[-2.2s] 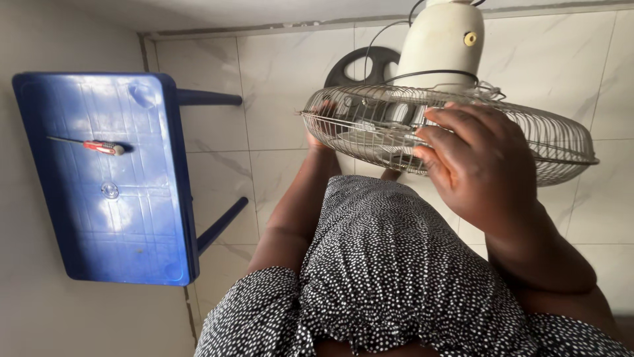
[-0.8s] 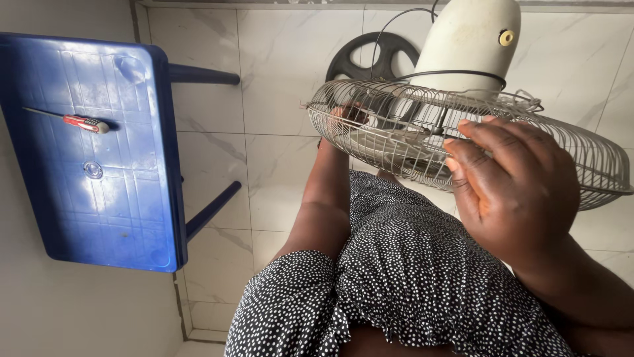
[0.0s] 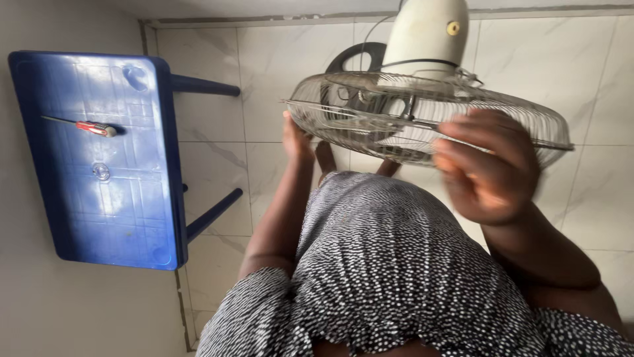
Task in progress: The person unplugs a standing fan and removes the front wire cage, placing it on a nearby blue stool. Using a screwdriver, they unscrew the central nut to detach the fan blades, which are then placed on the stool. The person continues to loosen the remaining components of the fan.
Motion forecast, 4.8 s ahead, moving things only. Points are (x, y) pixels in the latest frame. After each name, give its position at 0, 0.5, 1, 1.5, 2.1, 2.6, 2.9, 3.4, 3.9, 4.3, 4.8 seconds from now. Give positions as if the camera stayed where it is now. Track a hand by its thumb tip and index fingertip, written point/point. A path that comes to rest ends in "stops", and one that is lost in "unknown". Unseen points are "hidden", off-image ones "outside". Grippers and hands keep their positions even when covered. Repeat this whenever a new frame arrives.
round wire front fan cage: (416, 144) (439, 136) (445, 139) (459, 137) (465, 125) (468, 123) (469, 126) (466, 139) (445, 149) (430, 159) (433, 179)
left hand: (286, 116)/(299, 110) (336, 128)/(304, 101) (321, 127)/(294, 101) (446, 167)/(448, 153) (462, 149)/(462, 89) (468, 144)/(468, 89) (465, 152)/(463, 94) (460, 166)/(459, 115) (438, 184)/(445, 133) (417, 192)/(425, 151) (413, 208)/(412, 172)
right hand: (441, 150)/(447, 142) (533, 174)/(559, 168) (555, 169)/(563, 156) (492, 172)/(538, 163) (465, 150)/(524, 135) (470, 152)/(553, 105) (472, 156)/(556, 109) (464, 167)/(545, 123) (441, 180)/(509, 150) (443, 191)/(508, 157) (443, 206)/(483, 191)

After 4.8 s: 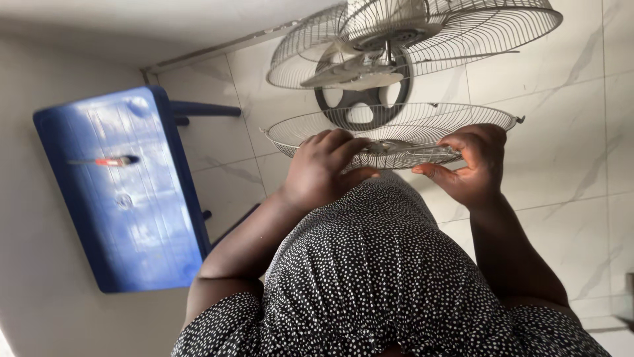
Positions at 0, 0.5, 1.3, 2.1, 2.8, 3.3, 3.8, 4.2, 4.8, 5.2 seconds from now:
round wire front fan cage: (391, 145) (424, 164) (393, 148) (273, 224) (178, 327) outside outside outside stops
left hand: (377, 178)/(366, 143) (273, 143)/(278, 147) (315, 181)/(305, 159) (296, 232)/(280, 224) (252, 315)/(234, 310) outside (248, 355)/(245, 354) (238, 350)/(238, 349) (238, 333)/(215, 333) (239, 333)/(220, 330)
right hand: (412, 170)/(445, 144) (463, 183)/(495, 153) (510, 124)/(536, 99) (399, 190)/(411, 154) (315, 195)/(310, 185) (282, 256)/(271, 237) (249, 273)/(238, 254) (231, 287)/(222, 268) (226, 277)/(217, 262) (218, 277)/(215, 262)

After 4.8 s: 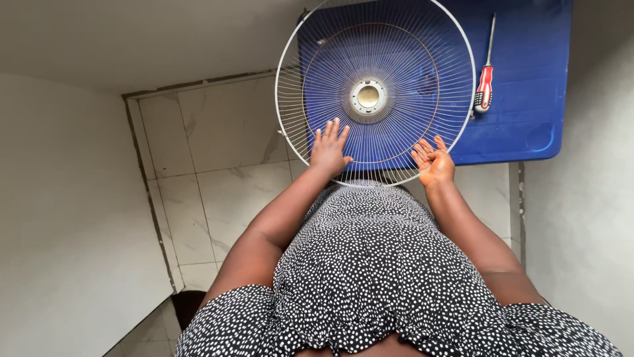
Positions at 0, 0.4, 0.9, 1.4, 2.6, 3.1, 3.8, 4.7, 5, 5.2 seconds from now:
round wire front fan cage: (369, 95) (360, 89) (364, 89) (365, 101) (361, 94) (593, 92) stops
left hand: (351, 160)/(346, 125) (348, 159)/(344, 127) (346, 161)/(350, 133) (336, 161)/(350, 140) (341, 142)/(327, 109) (334, 135)/(324, 101) (355, 137)/(346, 102) (488, 196)/(508, 161) (506, 198)/(535, 163) (514, 200)/(543, 167)
right hand: (429, 154)/(436, 134) (426, 140)/(435, 129) (407, 137)/(417, 107) (384, 115)/(377, 86) (382, 121)/(379, 97) (378, 122)/(373, 95) (368, 140)/(370, 110) (498, 191)/(525, 169) (513, 194)/(545, 175) (520, 198)/(554, 181)

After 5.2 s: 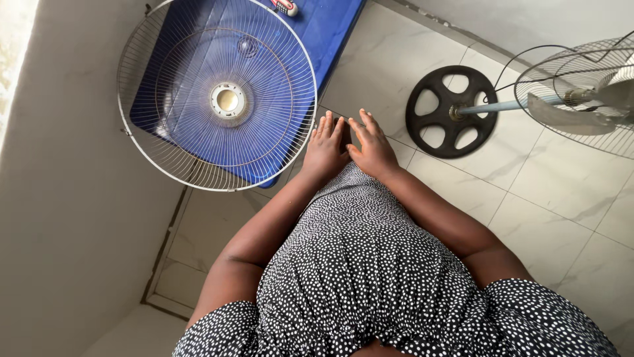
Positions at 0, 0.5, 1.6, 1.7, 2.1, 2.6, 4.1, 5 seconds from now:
screwdriver with flag-pattern handle: (283, 5) (283, 5) (340, 29) (345, 33) (389, 51) (430, 137) outside outside
left hand: (350, 150)/(340, 116) (354, 128)/(341, 94) (369, 109)/(342, 81) (370, 108)/(343, 81) (370, 84)/(340, 63) (364, 80)/(366, 65) outside outside
right hand: (349, 147)/(352, 119) (354, 118)/(353, 90) (347, 65)/(343, 38) (352, 64)/(349, 40) (394, 87)/(382, 69) (425, 158)/(402, 139) (592, 269)/(568, 258) outside

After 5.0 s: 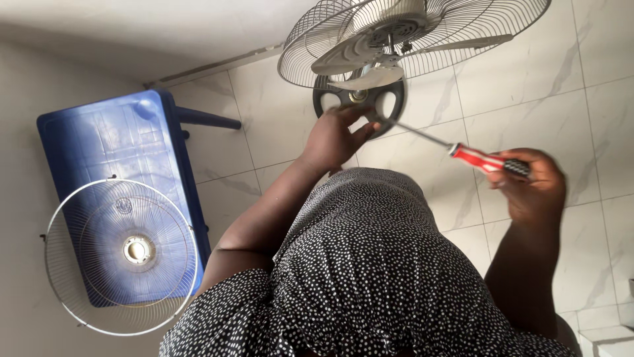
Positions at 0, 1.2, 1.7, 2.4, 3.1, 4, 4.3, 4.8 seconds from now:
screwdriver with flag-pattern handle: (470, 156) (530, 34) (609, 50) (594, 40) (543, 28) (497, 30) (499, 34) (501, 34)
gray metal fan blades: (386, 60) (409, 62) (411, 66) (425, 58) (415, 61) (423, 59) stops
left hand: (379, 127)/(371, 108) (367, 80)/(340, 69) (352, 93)/(319, 88) (423, 55)/(422, 43) (364, 85)/(335, 68) (405, 60)/(400, 42) (411, 57)/(405, 35) (415, 54)/(410, 33)
right hand: (493, 173)/(505, 160) (550, 57)/(590, 17) outside (633, 49)/outside (568, 38)/(609, 7) (508, 40)/(532, 13) (515, 52)/(530, 20) (515, 56)/(530, 18)

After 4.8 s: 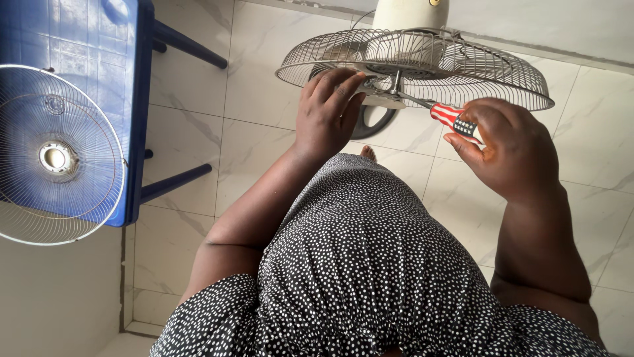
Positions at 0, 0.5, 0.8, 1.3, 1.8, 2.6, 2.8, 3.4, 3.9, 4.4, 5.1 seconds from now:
left hand: (361, 95)/(361, 74) (384, 84)/(365, 85) (381, 90)/(375, 85) (394, 98)/(384, 92) (400, 100)/(391, 94) (393, 96)/(385, 90) (393, 96)/(385, 90) (390, 95)/(382, 90) stops
right hand: (445, 138)/(466, 111) (454, 138)/(470, 111) (450, 119)/(486, 106) (456, 130)/(477, 113) (472, 126)/(502, 112) (465, 134)/(487, 109) (465, 133)/(483, 109) (454, 134)/(482, 114) (463, 118)/(488, 98) (455, 128)/(483, 109) (459, 122)/(497, 105)

